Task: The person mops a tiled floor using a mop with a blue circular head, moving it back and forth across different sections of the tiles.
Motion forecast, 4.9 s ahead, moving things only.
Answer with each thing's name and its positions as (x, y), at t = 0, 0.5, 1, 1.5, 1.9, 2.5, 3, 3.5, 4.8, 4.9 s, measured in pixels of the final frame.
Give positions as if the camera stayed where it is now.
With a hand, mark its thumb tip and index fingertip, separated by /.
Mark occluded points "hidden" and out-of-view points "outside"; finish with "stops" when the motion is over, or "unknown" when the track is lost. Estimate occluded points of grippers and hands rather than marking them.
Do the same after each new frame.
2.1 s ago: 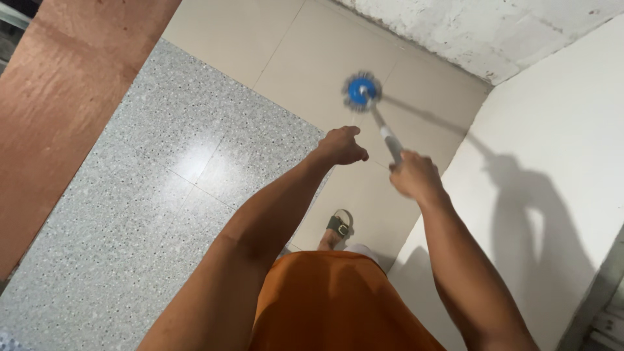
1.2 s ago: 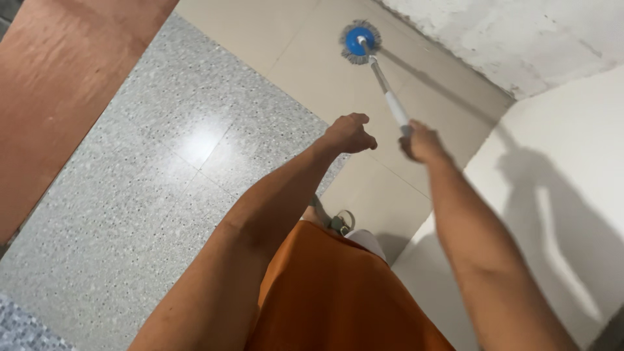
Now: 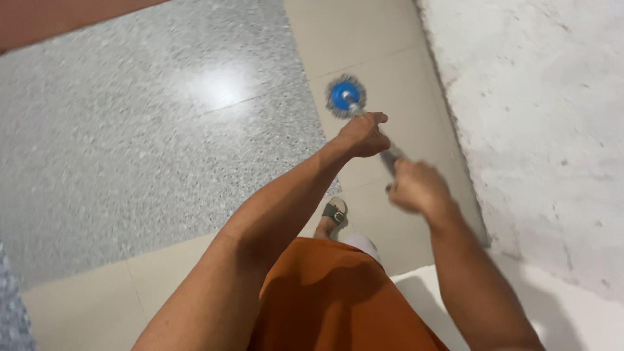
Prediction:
mop with round blue head: (359, 113) (348, 68) (319, 84) (293, 128) (289, 81) (254, 78) outside (216, 62) (190, 112) (190, 133)
left hand: (383, 146)/(381, 118) (337, 145)/(331, 120) (318, 154)/(316, 129) (292, 154)/(293, 130) (290, 158)/(287, 132) (288, 109)/(280, 89) (273, 75)/(265, 54) (254, 83)/(251, 74) (219, 141)/(209, 129) (214, 147)/(206, 136)
right hand: (391, 189)/(401, 175) (364, 150)/(366, 128) (357, 157)/(354, 134) (343, 180)/(347, 169) (315, 149)/(323, 134) (306, 128)/(306, 114) (306, 33)/(301, 17) (297, 100)/(291, 87) (257, 154)/(257, 145) (277, 172)/(265, 160)

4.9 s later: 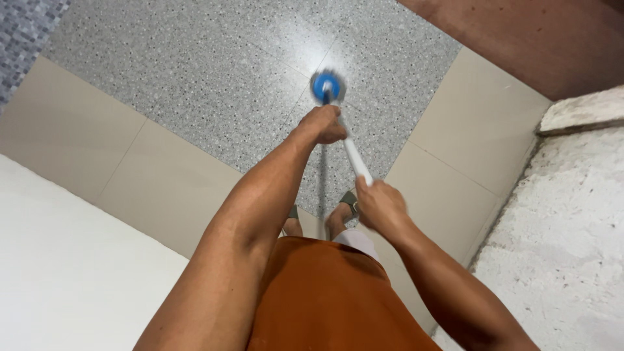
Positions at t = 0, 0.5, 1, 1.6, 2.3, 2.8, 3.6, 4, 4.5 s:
mop with round blue head: (338, 110) (314, 102) (300, 140) (327, 149) (288, 41) (254, 53) (238, 28) (233, 20) (218, 23)
left hand: (342, 136)/(340, 120) (336, 141)/(333, 131) (323, 156)/(320, 147) (337, 182)/(333, 164) (299, 118)/(301, 99) (270, 91)/(273, 79) (270, 73)/(261, 54) (254, 75)/(249, 64) (246, 72)/(239, 56)
right hand: (367, 201)/(365, 182) (341, 168)/(346, 164) (354, 196)/(346, 183) (366, 191)/(365, 181) (319, 88)/(329, 83) (311, 103)/(310, 94) (301, 59)/(294, 52) (311, 49)/(297, 38) (277, 41)/(274, 37)

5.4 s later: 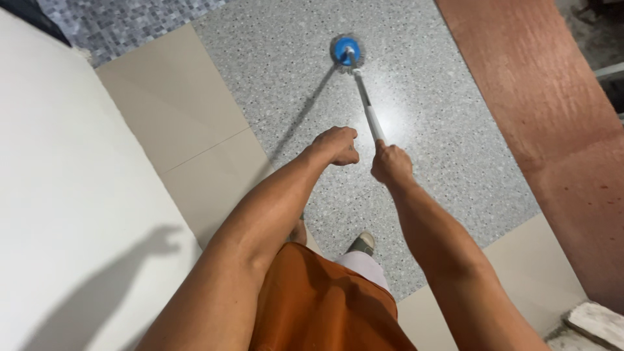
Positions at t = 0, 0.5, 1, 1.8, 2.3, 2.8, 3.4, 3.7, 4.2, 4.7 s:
mop with round blue head: (361, 88) (326, 128) (339, 133) (371, 160) (370, 148) (370, 136) (439, 84) (422, 78) (424, 65) (434, 74)
left hand: (348, 156)/(351, 139) (350, 158)/(347, 145) (346, 176)/(340, 162) (353, 188)/(351, 168) (322, 188)/(329, 168) (359, 175)/(359, 161) (383, 119)/(390, 105) (405, 110)/(406, 103) (373, 78)/(379, 76) (389, 93)/(401, 89)
right hand: (381, 155)/(380, 147) (389, 195)/(382, 178) (380, 186)/(378, 180) (381, 203)/(385, 206) (374, 205)/(378, 201) (362, 191)/(367, 189) (437, 141)/(439, 137) (418, 130)/(417, 135) (421, 124)/(421, 132) (399, 136)/(403, 132)

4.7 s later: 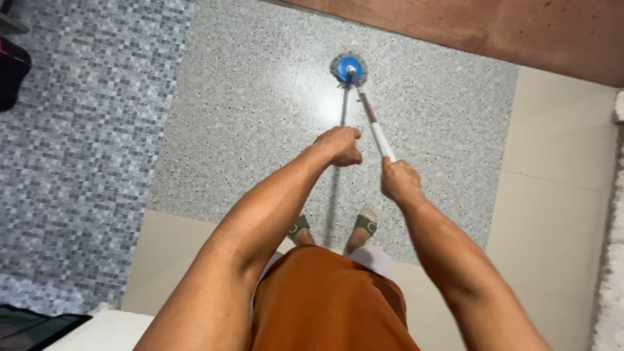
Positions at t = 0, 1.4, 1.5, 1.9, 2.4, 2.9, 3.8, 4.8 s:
mop with round blue head: (366, 102) (401, 123) (401, 132) (412, 125) (437, 53) (391, 77) (333, 31) (361, 106)
left hand: (354, 157)/(355, 140) (371, 170)/(374, 155) (374, 169)/(376, 155) (404, 162)/(406, 147) (417, 117)/(414, 94) (393, 112)/(391, 101) (329, 101)/(326, 83) (343, 141)/(342, 133)
right hand: (387, 170)/(386, 161) (410, 181)/(415, 178) (417, 189)/(420, 182) (434, 185)/(439, 180) (447, 113)/(447, 106) (422, 135)/(420, 134) (359, 91)/(361, 89) (387, 176)/(389, 171)

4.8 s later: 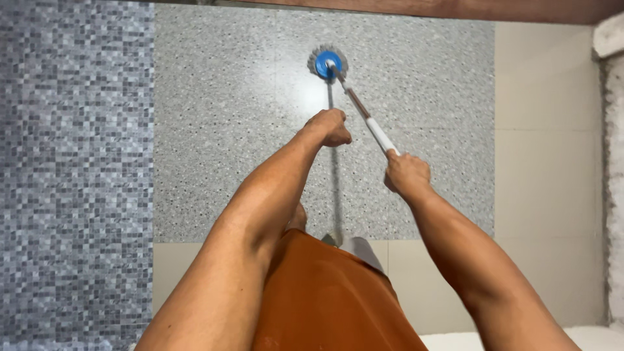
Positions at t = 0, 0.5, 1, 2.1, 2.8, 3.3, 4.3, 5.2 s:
mop with round blue head: (354, 98) (411, 163) (425, 159) (453, 104) (509, 104) (507, 112) (492, 202) (553, 226)
left hand: (343, 138)/(340, 129) (404, 198)/(399, 187) (410, 185)/(409, 166) (444, 141)/(443, 133) (486, 134)/(479, 116) (495, 149)/(491, 128) (469, 199)/(466, 186) (512, 249)/(507, 230)
right hand: (393, 164)/(394, 158) (413, 212)/(414, 207) (437, 219)/(436, 207) (458, 171)/(459, 163) (520, 159)/(514, 159) (500, 190)/(500, 180) (498, 270)/(491, 256) (563, 292)/(551, 282)

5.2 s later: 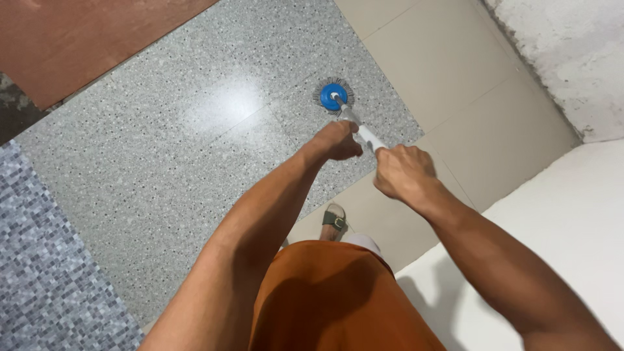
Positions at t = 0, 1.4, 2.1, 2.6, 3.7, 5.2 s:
mop with round blue head: (350, 115) (267, 175) (236, 193) (226, 156) (297, 161) (379, 121)
left hand: (359, 152)/(354, 137) (276, 210)/(268, 188) (261, 218)/(255, 198) (255, 225)/(242, 201) (282, 220)/(274, 195) (368, 201)/(362, 174)
right hand: (390, 168)/(387, 163) (319, 222)/(318, 213) (291, 237)/(284, 222) (281, 199)/(279, 193) (318, 211)/(320, 208) (405, 175)/(405, 165)

